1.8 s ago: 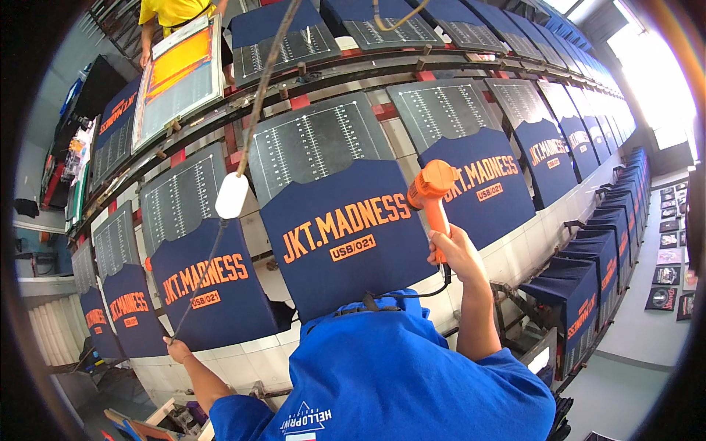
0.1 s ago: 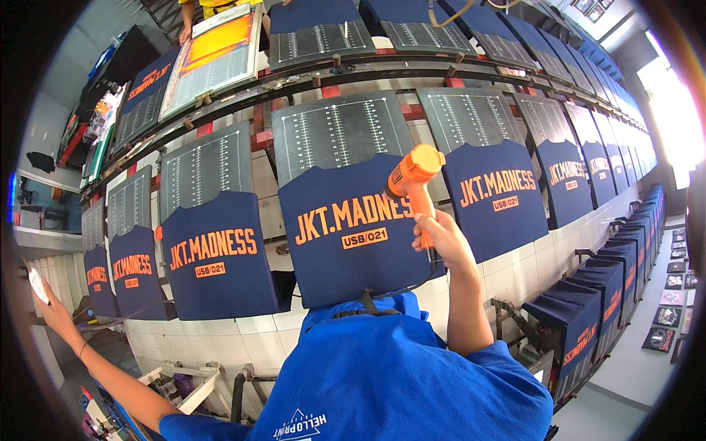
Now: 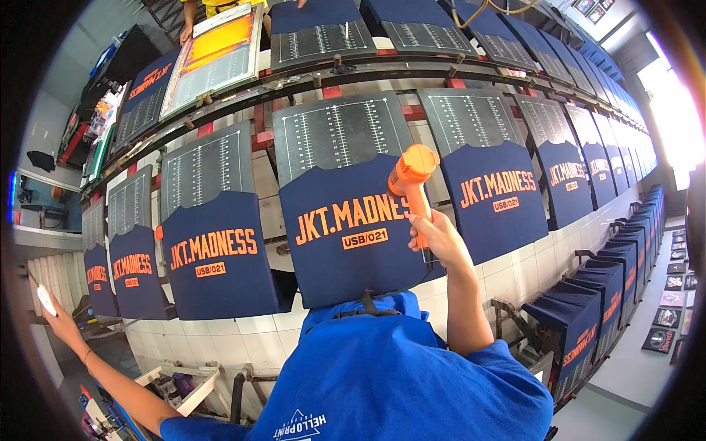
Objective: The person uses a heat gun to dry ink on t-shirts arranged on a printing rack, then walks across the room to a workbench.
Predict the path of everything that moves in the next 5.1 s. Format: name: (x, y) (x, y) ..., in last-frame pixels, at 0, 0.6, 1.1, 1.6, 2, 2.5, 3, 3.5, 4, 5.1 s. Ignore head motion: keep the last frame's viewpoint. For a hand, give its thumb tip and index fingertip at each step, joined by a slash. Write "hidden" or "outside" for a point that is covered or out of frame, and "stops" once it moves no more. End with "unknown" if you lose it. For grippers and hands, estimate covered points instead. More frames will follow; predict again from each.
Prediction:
orange heat gun: (414, 183) (416, 186) (422, 190) (427, 204) (411, 206) (405, 190) (394, 184) (378, 188) (385, 197) (365, 191)
power cord with white plug socket: (46, 300) (81, 354) (96, 363) (106, 350) (136, 313) (141, 295) (149, 270) (145, 262) stops
left hand: (49, 296)/(39, 300) (81, 343)/(82, 351) (96, 357)/(88, 363) (114, 348)/(114, 361) (161, 332)/(175, 341) (164, 312)/(173, 316) (176, 295)/(177, 299) stops
right hand: (415, 215)/(413, 220) (419, 218)/(416, 221) (422, 225)/(421, 228) (429, 241)/(429, 246) (418, 242)/(420, 249) (407, 227)/(408, 234) (392, 217)/(392, 222) (379, 222)/(382, 229) (386, 234)/(391, 241) (370, 226)/(374, 231)

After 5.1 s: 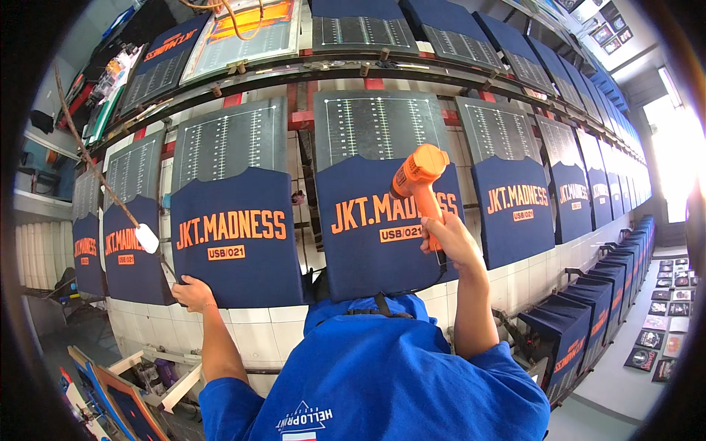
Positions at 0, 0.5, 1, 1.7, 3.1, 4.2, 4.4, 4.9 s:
orange heat gun: (420, 185) (413, 197) (409, 189) (404, 210) (358, 190) (356, 222) (349, 219) (349, 190)
right hand: (423, 220)/(423, 226) (418, 234)/(420, 240) (414, 228)/(415, 232) (413, 250)/(414, 253) (365, 227)/(370, 234) (368, 263)/(373, 267) (358, 264)/(363, 267) (356, 230)/(363, 234)

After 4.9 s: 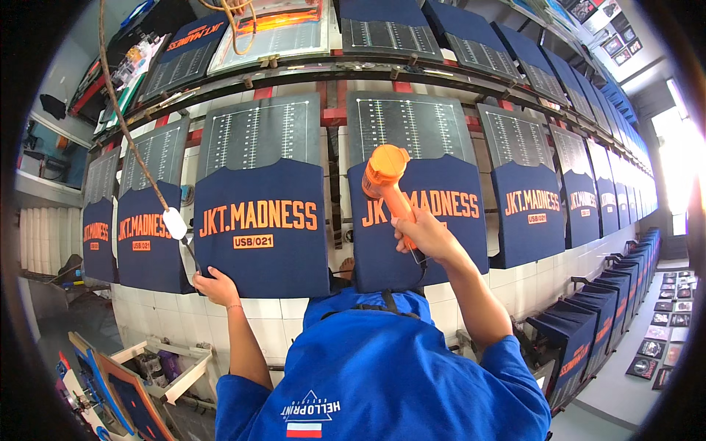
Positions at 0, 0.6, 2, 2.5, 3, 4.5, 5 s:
orange heat gun: (387, 184) (395, 194) (449, 223) (462, 220) (476, 225) (307, 200) (305, 205)
power cord with white plug socket: (174, 224) (174, 225) (157, 226) (155, 226) (141, 237) (130, 215) (124, 215)
left hand: (208, 269)/(198, 272) (207, 269)/(199, 273) (193, 268)/(194, 273) (190, 268)/(190, 271) (177, 284)/(181, 287) (135, 278)/(140, 287) (135, 278)/(140, 288)
right hand: (393, 222)/(397, 227) (399, 233)/(403, 238) (450, 260)/(448, 264) (463, 256)/(461, 260) (476, 258)/(472, 262) (299, 230)/(302, 238) (297, 239)/(301, 244)

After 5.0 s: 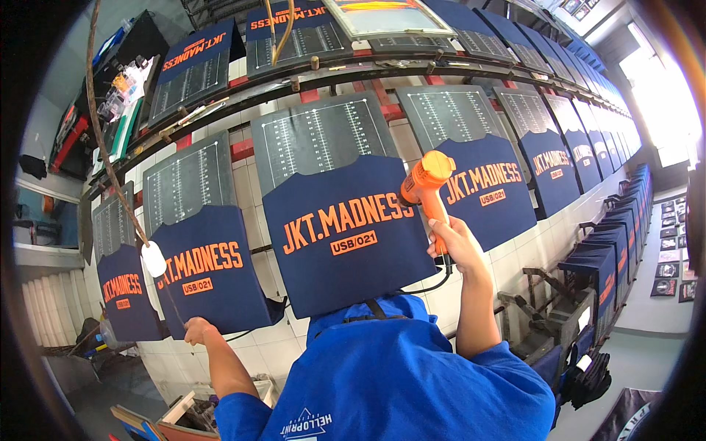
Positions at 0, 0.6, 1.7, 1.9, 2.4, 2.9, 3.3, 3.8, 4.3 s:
orange heat gun: (428, 189) (436, 205) (399, 184) (400, 196) (403, 211) (390, 183) (379, 185) (382, 214) (362, 191)
power cord with white plug socket: (153, 259) (151, 256) (154, 254) (152, 257) (154, 257) (156, 256) (152, 252) (155, 251) (179, 251)
right hand: (430, 220)/(428, 226) (439, 239)/(436, 242) (404, 218)/(404, 224) (409, 229)/(409, 235) (415, 246)/(415, 252) (397, 221)/(398, 228) (388, 224)/(391, 231) (394, 250)/(396, 256) (364, 227)/(367, 234)

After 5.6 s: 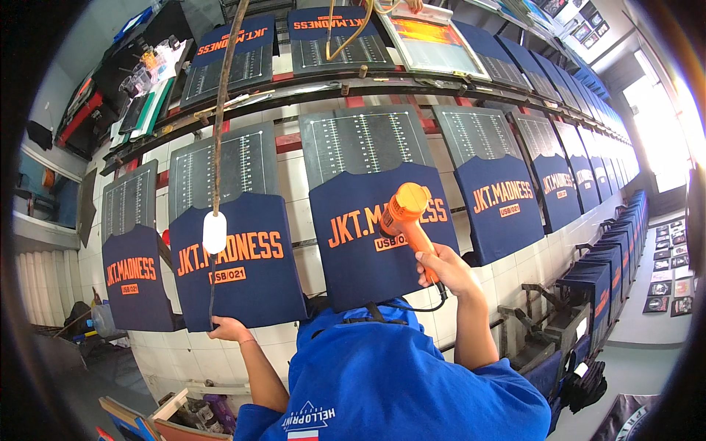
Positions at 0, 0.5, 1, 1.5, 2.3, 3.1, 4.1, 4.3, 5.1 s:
orange heat gun: (406, 217) (396, 201) (390, 201) (385, 220) (367, 202) (350, 205) (365, 226) (349, 229) (347, 212)
right hand: (417, 251)/(416, 257) (405, 237)/(407, 242) (399, 237)/(401, 244) (397, 259)/(399, 262) (377, 238)/(380, 243) (362, 241)/(367, 247) (379, 265)/(383, 269) (369, 267)/(373, 271) (361, 249)/(365, 253)

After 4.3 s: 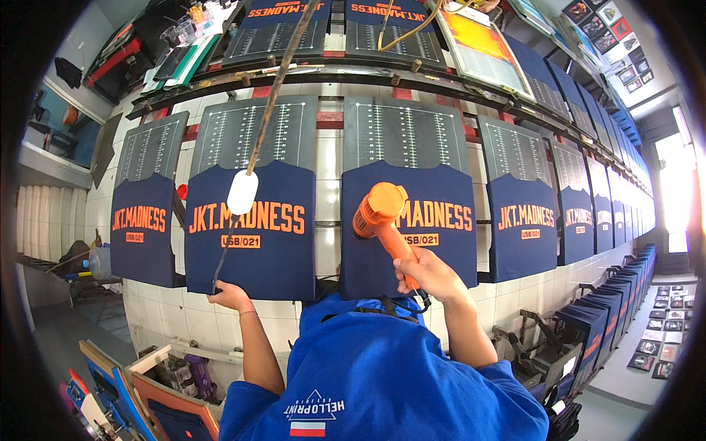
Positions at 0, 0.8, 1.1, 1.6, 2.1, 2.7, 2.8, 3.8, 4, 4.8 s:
orange heat gun: (382, 218) (383, 201) (384, 192) (377, 222) (440, 230) (432, 235) (436, 233) (466, 237) (470, 238) (337, 218)
power cord with white plug socket: (242, 192) (246, 191) (246, 190) (243, 190) (226, 190) (216, 187) (217, 184) (213, 183) (216, 181) (75, 189)
left hand: (213, 280)/(210, 292) (212, 278)/(212, 290) (212, 278)/(211, 289) (213, 279)/(211, 290) (211, 279)/(209, 290) (210, 278)/(210, 290) (210, 278)/(210, 289) (208, 281)/(209, 289) (209, 283)/(210, 285) (92, 277)/(91, 274)
right hand: (395, 261)/(396, 265) (390, 242)/(392, 246) (391, 232)/(393, 237) (394, 264)/(397, 269) (442, 269)/(439, 273) (442, 273)/(442, 277) (442, 273)/(442, 276) (467, 270)/(465, 275) (470, 273)/(467, 277) (328, 264)/(327, 253)

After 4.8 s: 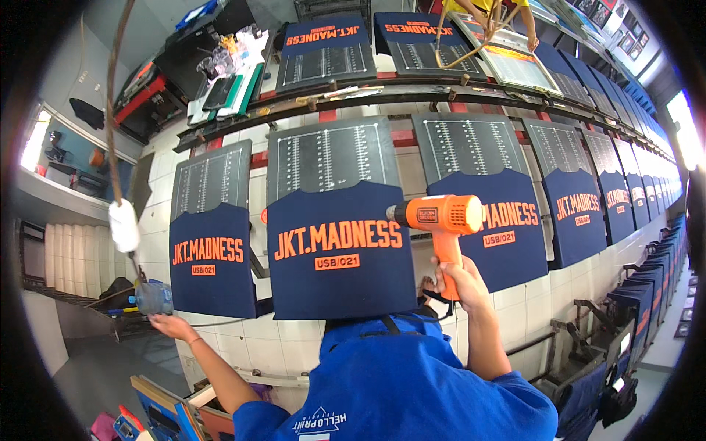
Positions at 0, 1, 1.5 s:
orange heat gun: (442, 226) (410, 216) (414, 229)
power cord with white plug socket: (124, 226) (178, 168) (253, 164)
left hand: (153, 316)/(149, 313) (148, 303)/(149, 304) (191, 304)/(192, 308)
right hand: (441, 268)/(435, 260) (404, 241)/(407, 234) (407, 254)/(412, 247)

